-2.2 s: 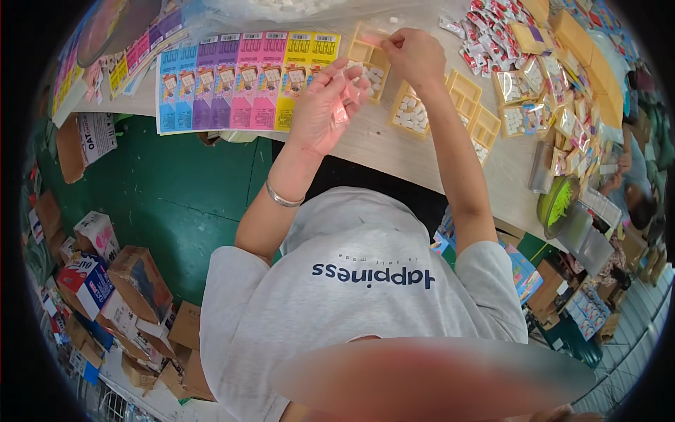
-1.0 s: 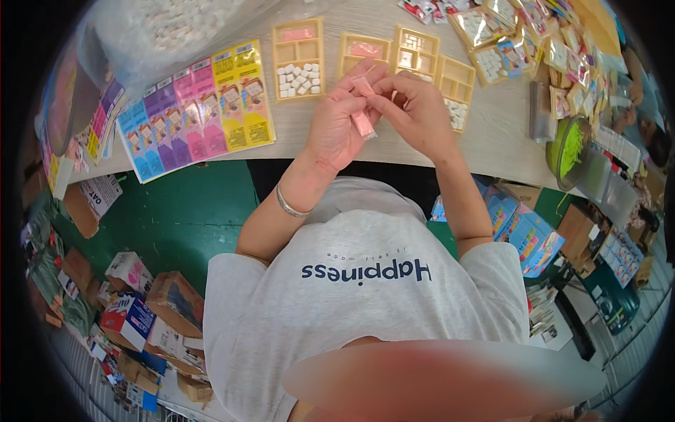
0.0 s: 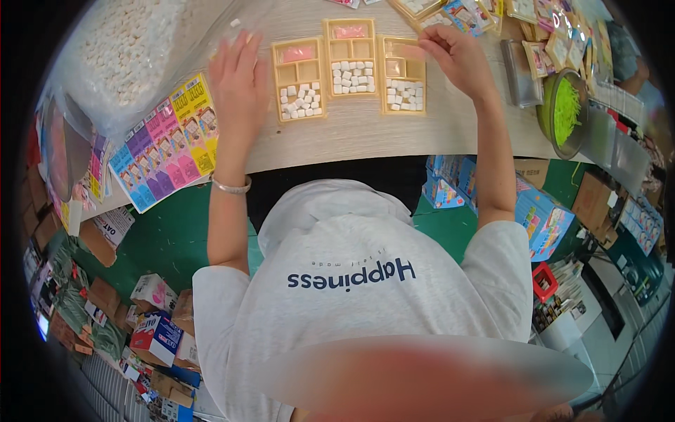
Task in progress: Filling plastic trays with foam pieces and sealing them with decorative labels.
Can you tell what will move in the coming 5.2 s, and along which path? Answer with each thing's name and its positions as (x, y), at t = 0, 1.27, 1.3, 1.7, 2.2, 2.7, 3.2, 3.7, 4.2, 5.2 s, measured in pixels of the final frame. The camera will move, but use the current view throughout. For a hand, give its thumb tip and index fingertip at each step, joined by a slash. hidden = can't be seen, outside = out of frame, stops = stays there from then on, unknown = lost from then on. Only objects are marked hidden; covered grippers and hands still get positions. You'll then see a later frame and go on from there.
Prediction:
bunch of thin green sticks: hidden hidden hidden (556, 76) (385, 82) (395, 73) (357, 90) (311, 99) hidden hidden
left hand: (259, 64)/(256, 38) (362, 128)/(367, 84) (362, 129)/(365, 84) (342, 62)/(361, 35) (359, 59)/(391, 53) (386, 65)/(400, 60) (362, 68)/(381, 66) (288, 67)/(335, 66) (287, 86)/(305, 72) (240, 51)/(236, 51)
right hand: (418, 41)/(417, 39) (565, 98)/(570, 98) (566, 99)/(572, 99) (549, 78)/(547, 68) (398, 83)/(392, 69) (401, 82)/(397, 68) (410, 63)/(406, 48) (366, 43)/(364, 35) (304, 91)/(303, 84) outside

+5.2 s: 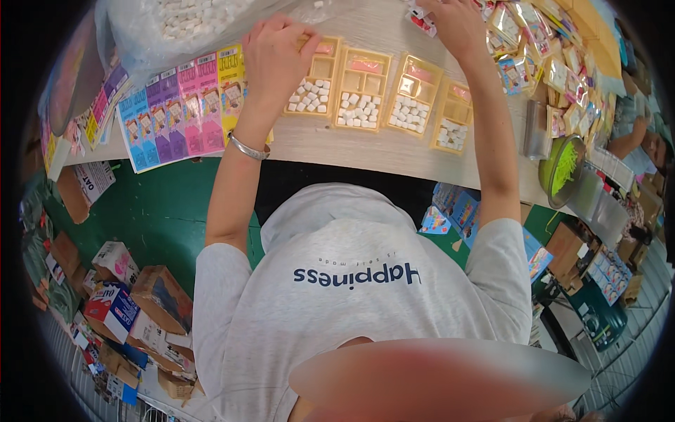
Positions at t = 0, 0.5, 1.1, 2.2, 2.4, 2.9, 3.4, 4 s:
red and white strawberry sachet: hidden (415, 59) (365, 61) stops
red and white strawberry sachet: hidden hidden hidden (418, 24) (431, 53) (456, 79) (457, 90) (457, 91)
left hand: (318, 33)/(312, 31) outside (310, 39)/(306, 37) (392, 27)/(393, 23) (406, 14)/(401, 9) (429, 71)/(434, 61) (431, 113)/(434, 67) (450, 141)/(458, 93)
right hand: (439, 9)/(425, 0) (418, 54)/(413, 52) (413, 30)/(420, 26) (422, 35)/(430, 33) (436, 54)/(444, 58) (466, 83)/(460, 74) (465, 89)/(473, 80) (521, 129)/(518, 130)

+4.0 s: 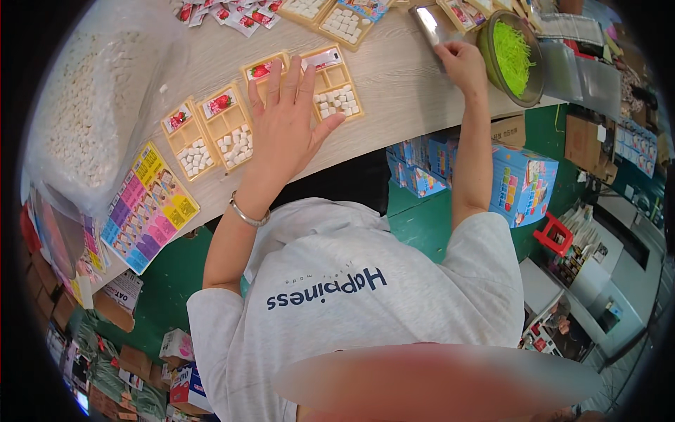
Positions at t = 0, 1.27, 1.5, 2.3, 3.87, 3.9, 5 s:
yellow plastic tray with white pieces: (331, 84) (331, 84) (331, 84) (357, 95) stops
red and white strawberry sachet: (322, 59) (322, 59) (322, 59) (353, 69) stops
clear plastic lid: (430, 30) (368, 125) (334, 83) (357, 95) stops
clear plastic lid: hidden hidden hidden (427, 34) (275, 95) (276, 95) (282, 82)
left hand: (338, 114)/(311, 65) (349, 116)/(351, 100) (323, 102)/(307, 91) (386, 129)/(374, 84) (273, 109)/(249, 90) (271, 107)/(246, 88) (327, 103)/(302, 57)
right hand: (437, 46)/(438, 48) (389, 112)/(385, 119) (357, 86)/(356, 89) (426, 53)/(432, 52) (302, 99)/(311, 94) (304, 99)/(313, 92) (431, 43)/(429, 44)

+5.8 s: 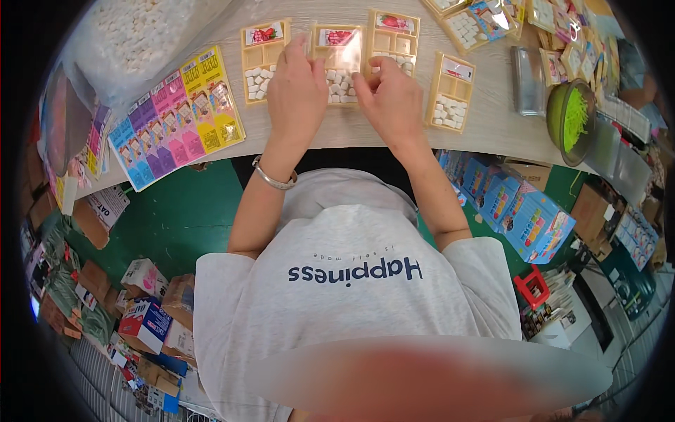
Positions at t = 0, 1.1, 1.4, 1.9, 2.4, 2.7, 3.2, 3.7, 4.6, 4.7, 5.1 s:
clear plastic lid: hidden (524, 78) (452, 73) (272, 58) (262, 48) (274, 58) stops
clear plastic lid: hidden hidden hidden hidden (400, 95) (382, 112) (530, 85) (530, 80) hidden hidden hidden
blue label strip: (124, 154) (124, 154) (124, 154) (124, 154) (124, 154) (124, 154) (124, 154) (124, 154) (124, 154) (124, 154) (145, 155)
left hand: (325, 64)/(309, 38) (392, 97)/(380, 48) (409, 118)/(407, 76) (264, 62)/(239, 46) (286, 57)/(240, 33) (294, 54)/(260, 25) (290, 60)/(272, 29) (287, 62)/(267, 30) (285, 68)/(248, 42) (196, 92)/(161, 93) (137, 144)/(129, 145)
right hand: (359, 75)/(374, 63) (526, 82)/(523, 82) (466, 110)/(459, 109) (302, 61)/(320, 42) (372, 151)/(390, 111) (400, 157)/(394, 150) (545, 122)/(545, 118) (537, 116)/(537, 110) (514, 70)/(533, 55) (447, 59)/(455, 30) (179, 99)/(172, 76)

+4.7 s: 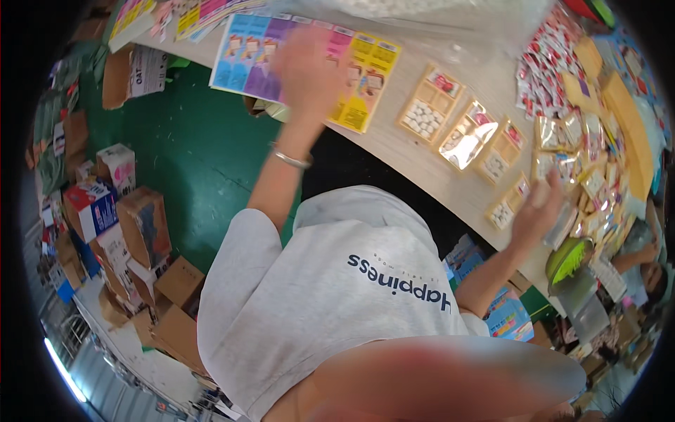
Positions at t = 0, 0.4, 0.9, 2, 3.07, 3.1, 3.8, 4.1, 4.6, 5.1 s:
yellow plastic tray with white pieces: (431, 104) (431, 104) (431, 104) (431, 104) (431, 104) (431, 104) (431, 104) (431, 104) (443, 101) (444, 112)
clear plastic lid: (431, 104) (431, 104) (431, 104) (431, 104) (431, 104) (431, 104) (431, 104) (431, 104) (442, 100) (444, 112)
sheet of colourful labels: (304, 70) (309, 67) (310, 77) (312, 72) (309, 63) (313, 63) (322, 48) (315, 58) stops
blue label strip: (230, 50) (242, 62) (235, 87) (233, 86) (342, 222) (348, 225) (434, 227) (426, 236) (436, 220) (438, 141)
left hand: (352, 58)/(323, 29) (244, 46)/(232, 40) (232, 59)/(235, 53) (222, 51)/(226, 48) (218, 35)/(214, 35) (221, 34)/(215, 34) (302, 82)/(341, 38) (452, 140)/(482, 117) (454, 129)/(453, 79) (425, 142)/(417, 135)
right hand: (529, 180)/(546, 166) (322, 46)/(335, 25) (255, 52)/(251, 36) (254, 87)/(240, 78) (392, 232)/(398, 224) (410, 228)/(419, 220) (474, 239)/(477, 229) (463, 241)/(465, 235) (473, 235)/(475, 228) (464, 149)/(466, 149)

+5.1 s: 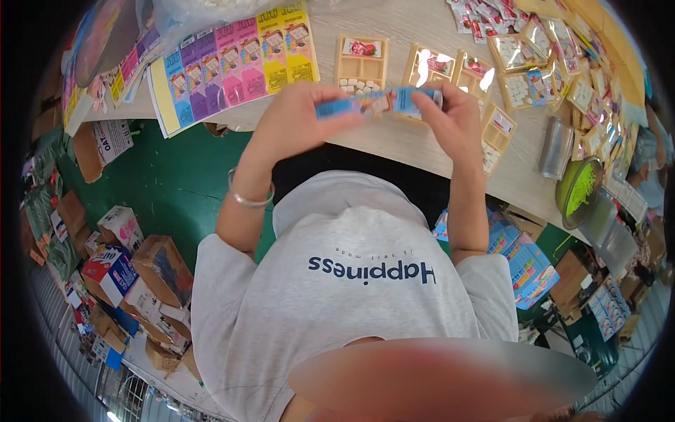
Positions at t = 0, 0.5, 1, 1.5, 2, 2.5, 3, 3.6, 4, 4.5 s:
yellow plastic tray with white pieces: (362, 65) (362, 65) (326, 146) (322, 162) (361, 157) (377, 197) (410, 178) hidden hidden hidden
yellow plastic tray with white pieces: (427, 72) (427, 72) (427, 72) (427, 72) (427, 72) (427, 72) (427, 72) (414, 85) (386, 116) (378, 150)
red and white strawberry sachet: (437, 63) (437, 63) (437, 63) (437, 63) (437, 63) (437, 63) (437, 63) (415, 65) (389, 91) hidden
red and white strawberry sachet: (362, 47) (362, 47) (327, 125) (323, 131) (374, 125) hidden hidden hidden hidden hidden
clear plastic lid: (427, 72) (427, 72) (427, 72) (427, 72) (427, 72) (427, 72) (427, 72) (414, 85) (386, 116) (378, 150)
clear plastic lid: (362, 65) (362, 65) (326, 146) (322, 162) (361, 157) hidden hidden hidden hidden hidden
sheet of colourful labels: (234, 63) (234, 63) (234, 63) (234, 63) (234, 63) (234, 63) (234, 63) (234, 63) (234, 63) (270, 78)
blue label strip: (374, 102) (365, 70) (335, 147) (334, 158) (364, 149) (374, 169) (391, 185) hidden hidden hidden
left hand: (355, 110)/(350, 104) (349, 65)/(329, 68) (319, 150)/(306, 152) (318, 160)/(321, 152) (354, 151)/(353, 135) (354, 178)/(355, 170) (379, 186)/(384, 174) (426, 122)/(427, 65) (363, 103)/(319, 43) (250, 86)/(232, 72)
right hand: (409, 100)/(411, 99) (393, 66)/(407, 65) (356, 142)/(370, 138) (362, 146)/(358, 133) (388, 161)/(384, 131) (385, 197)/(391, 179) (390, 184)/(392, 174) (611, 93)/(623, 98) (399, 99)/(390, 74) (228, 62)/(219, 48)

